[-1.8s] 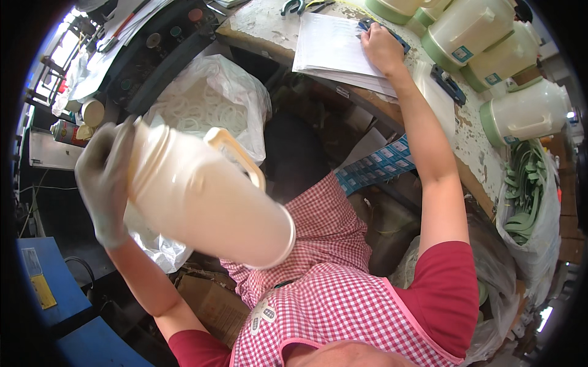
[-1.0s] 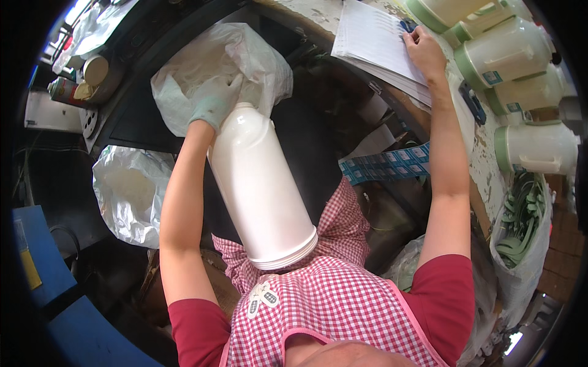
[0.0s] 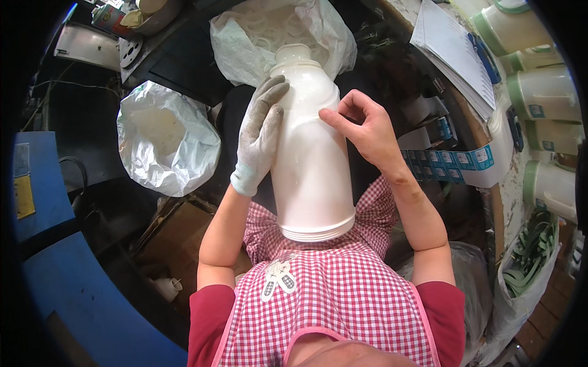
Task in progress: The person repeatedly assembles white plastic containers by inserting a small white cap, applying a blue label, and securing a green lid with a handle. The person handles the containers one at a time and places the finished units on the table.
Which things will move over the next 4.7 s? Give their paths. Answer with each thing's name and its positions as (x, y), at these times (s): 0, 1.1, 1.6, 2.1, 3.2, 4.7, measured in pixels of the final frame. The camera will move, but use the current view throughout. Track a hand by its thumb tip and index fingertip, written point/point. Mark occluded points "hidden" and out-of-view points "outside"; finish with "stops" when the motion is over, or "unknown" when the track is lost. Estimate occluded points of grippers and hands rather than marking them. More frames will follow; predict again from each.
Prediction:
white plastic jug body: (310, 147) (234, 157) (209, 28) hidden hidden hidden
white plastic jug body: hidden hidden hidden (514, 55) (349, 52) (312, 196)
right hand: (321, 115)/(339, 119) (402, 110)/(360, 111) unknown

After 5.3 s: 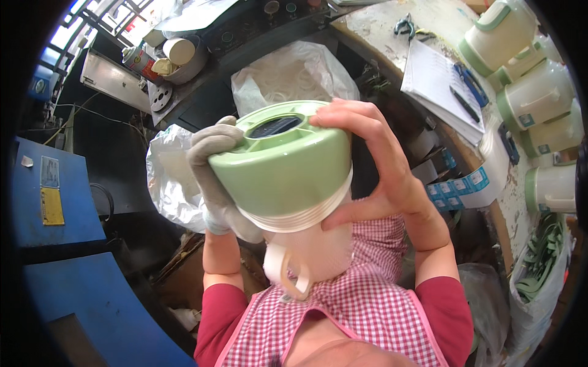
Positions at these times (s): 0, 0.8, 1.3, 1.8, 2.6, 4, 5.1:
white plastic jug body: (308, 239) (328, 211) (324, 226) (352, 208) (361, 191) (331, 197) (323, 223)
round green screw-on lid: (280, 156) (324, 127) (306, 125) (358, 113) (391, 115) hidden hidden
left hand: (267, 194)/(232, 146) (287, 105)/(296, 105) (264, 95)/(288, 96) (330, 84)/(330, 84) (352, 230)/(364, 216) (325, 129)/(325, 141) (265, 160)/(284, 148)
right hand: (326, 225)/(331, 124) (321, 160)/(331, 103) (302, 158)/(326, 114) (349, 142)/(368, 101) (446, 183)/(451, 159) (558, 253)/(560, 252) (389, 147)/(387, 160)

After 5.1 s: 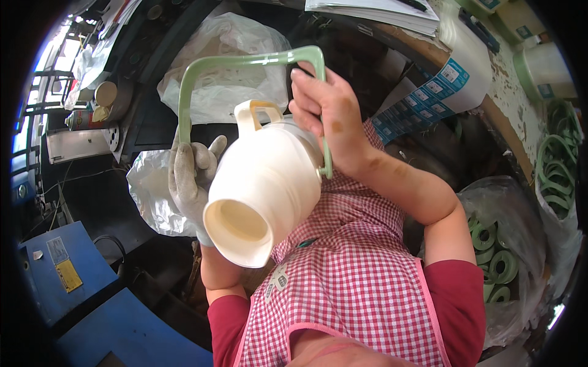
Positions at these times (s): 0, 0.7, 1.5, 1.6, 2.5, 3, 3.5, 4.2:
white plastic jug body: (266, 183) (303, 168) (199, 187) (212, 156) hidden hidden hidden hidden
green carrying handle: (253, 59) (233, 69) (206, 145) (158, 213) hidden hidden hidden hidden
left hand: (178, 147)/(193, 127) (189, 142)/(207, 108) (88, 141)/(90, 111) (73, 133)/(76, 112) (294, 104)/(310, 114) (286, 142)/(299, 147) (293, 157)/(306, 161) (246, 291)/(244, 300)
right hand: (298, 70)/(301, 86) (289, 51)/(294, 62) (244, 48)/(244, 63) (232, 61)/(249, 81) unknown

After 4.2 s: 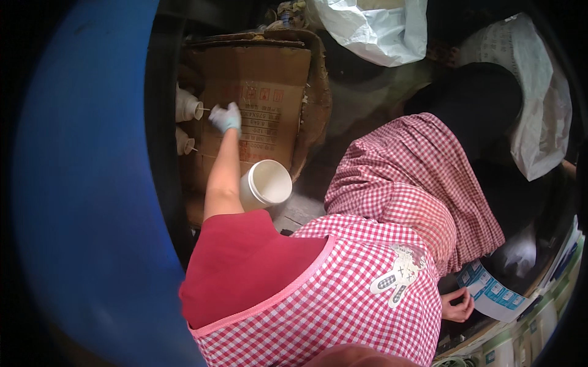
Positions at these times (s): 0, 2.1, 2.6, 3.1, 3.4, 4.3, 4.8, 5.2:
white plastic jug body: hidden (517, 150) (489, 155) (483, 154) (483, 154) (514, 213) (548, 260) (512, 11)
blue barcode label: hidden (512, 290) (484, 238) (482, 229) (454, 203) (457, 265) (509, 197) (540, 114)
right hand: (467, 286)/(468, 291) (517, 293)/(528, 287) (491, 244)/(505, 234) (487, 233)/(504, 224) (472, 236)/(505, 227) (550, 256)/(570, 249) unknown

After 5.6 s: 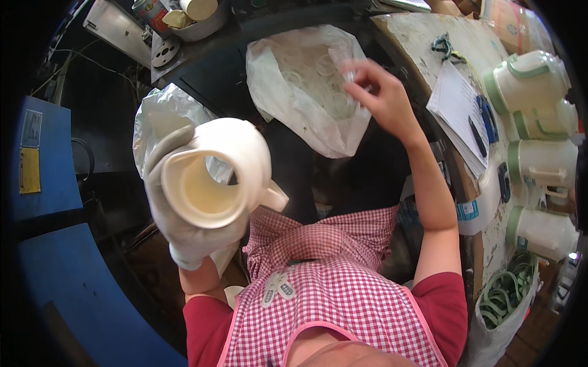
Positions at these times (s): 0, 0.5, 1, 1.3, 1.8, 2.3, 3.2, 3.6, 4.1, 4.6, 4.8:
white plastic jug body: (219, 170) (280, 193) (266, 186) (278, 186) (293, 190) (280, 192) (324, 172) (328, 177) (320, 173) (339, 183) (337, 106)
small white ring cap: (347, 75) (395, 160) hidden hidden hidden hidden hidden hidden hidden hidden hidden
black pen-shaped knife: (478, 137) (478, 137) (478, 137) (478, 137) (478, 137) (473, 123) hidden hidden hidden hidden hidden
left hand: (243, 203)/(188, 145) (303, 204)/(276, 172) (311, 224)/(293, 185) (316, 225)/(301, 188) (328, 225)/(321, 195) (164, 129)/(188, 85) (314, 81)/(312, 70) (309, 146)/(307, 116) (289, 111)/(289, 94) (319, 132)/(260, 48) (233, 165)/(227, 116)
right hand: (347, 92)/(343, 82) (382, 160)/(393, 156) (316, 237)/(288, 218) (316, 232)/(304, 221) (338, 234)/(326, 228) (471, 119)/(474, 110) (462, 101)/(466, 108) (346, 157)/(356, 160) (469, 111)/(480, 113) (435, 161)/(408, 158) (460, 128)/(459, 105)

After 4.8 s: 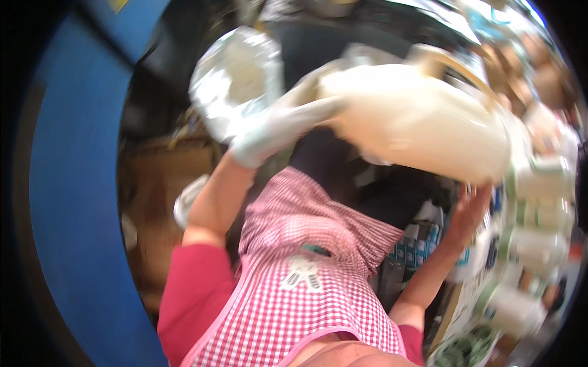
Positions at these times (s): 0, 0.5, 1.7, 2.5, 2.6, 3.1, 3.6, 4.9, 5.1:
white plastic jug body: hidden hidden (391, 128) (359, 138) (365, 148) (376, 180) (396, 194) (399, 197) (393, 185)
white plastic jug body: (413, 119) (392, 45) hidden hidden hidden hidden hidden hidden hidden
round green screw-on lid: hidden hidden hidden hidden hidden (393, 350) (459, 116) (418, 142) (424, 134)
left hand: (342, 106)/(341, 76) (294, 104)/(347, 118) (346, 105)/(346, 116) (440, 55)/(440, 53) (447, 79)/(447, 78) (450, 106)/(457, 114) (394, 69)/(415, 87) (387, 178)/(406, 107) (412, 107)/(408, 98)

